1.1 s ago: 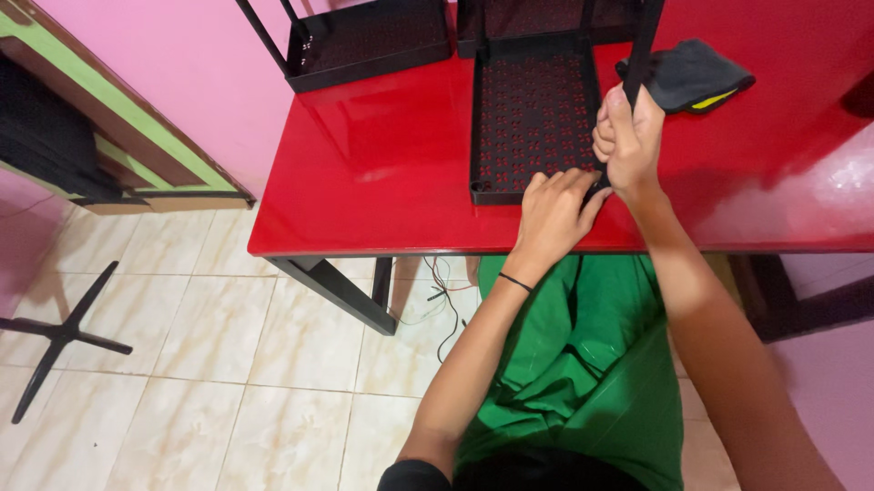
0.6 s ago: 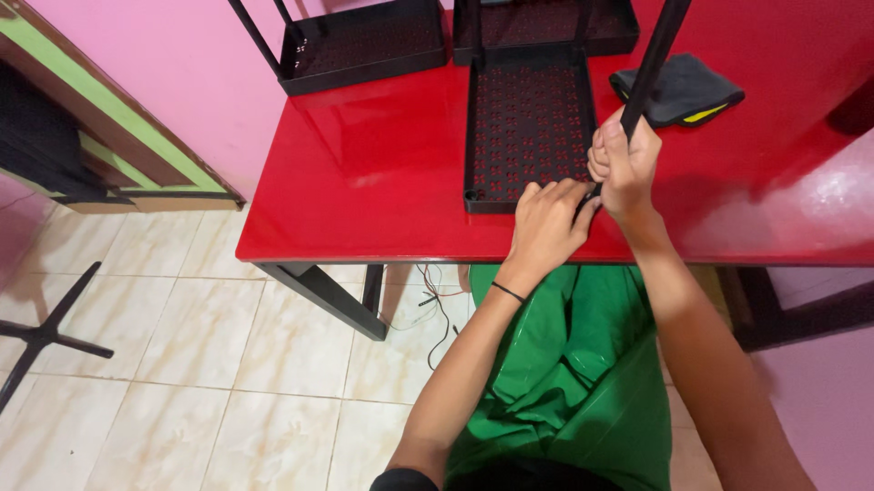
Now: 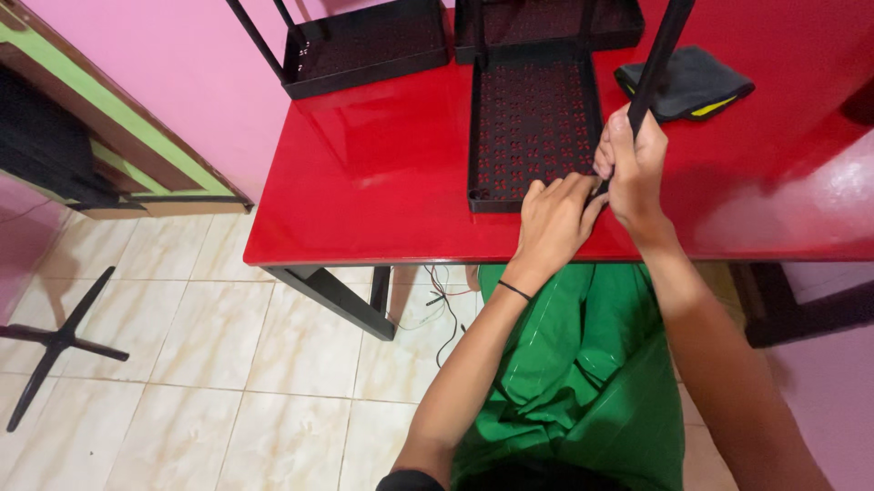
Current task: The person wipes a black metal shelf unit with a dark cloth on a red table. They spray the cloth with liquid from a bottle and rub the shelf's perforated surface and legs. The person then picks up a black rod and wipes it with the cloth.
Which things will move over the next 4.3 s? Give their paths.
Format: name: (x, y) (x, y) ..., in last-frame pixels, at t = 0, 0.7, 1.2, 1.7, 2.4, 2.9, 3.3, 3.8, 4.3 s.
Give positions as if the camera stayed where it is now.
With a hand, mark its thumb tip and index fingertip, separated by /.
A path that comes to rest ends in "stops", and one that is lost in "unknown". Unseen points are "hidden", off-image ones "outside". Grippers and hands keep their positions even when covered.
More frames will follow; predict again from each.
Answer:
black rod: (651, 76) (663, 98) (659, 94) (660, 96) (668, 92) (658, 98) (655, 107) (648, 103) (658, 98)
right hand: (619, 117)/(616, 134) (608, 118)/(623, 159) (614, 112)/(620, 151) (607, 121)/(623, 164) (612, 120)/(621, 157) (605, 131)/(625, 163) (603, 138)/(625, 161) (604, 120)/(615, 157) (606, 123)/(622, 158)

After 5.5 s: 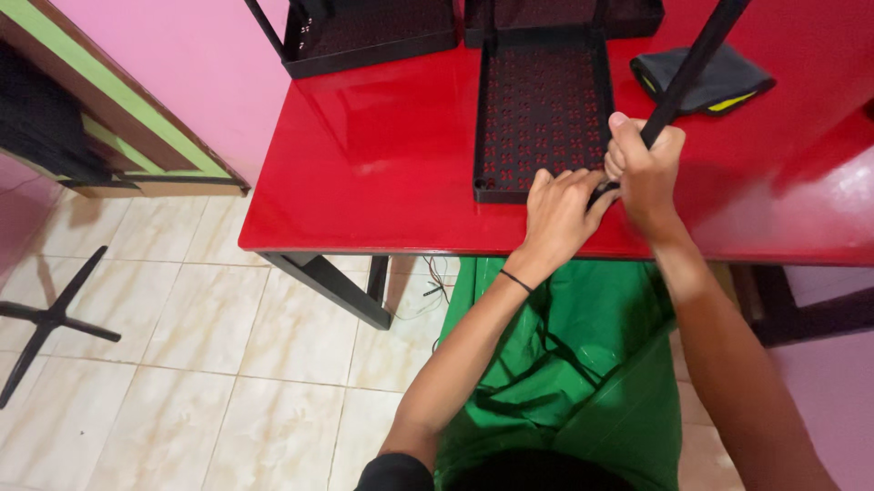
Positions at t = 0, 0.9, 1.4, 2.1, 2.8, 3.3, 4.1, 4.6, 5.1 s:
right hand: (619, 117)/(631, 159) (627, 122)/(637, 157) (626, 116)/(634, 155) (630, 121)/(639, 156) (630, 120)/(643, 161) (629, 125)/(634, 150) (638, 116)/(640, 156) (631, 129)/(644, 163) (632, 127)/(651, 158)

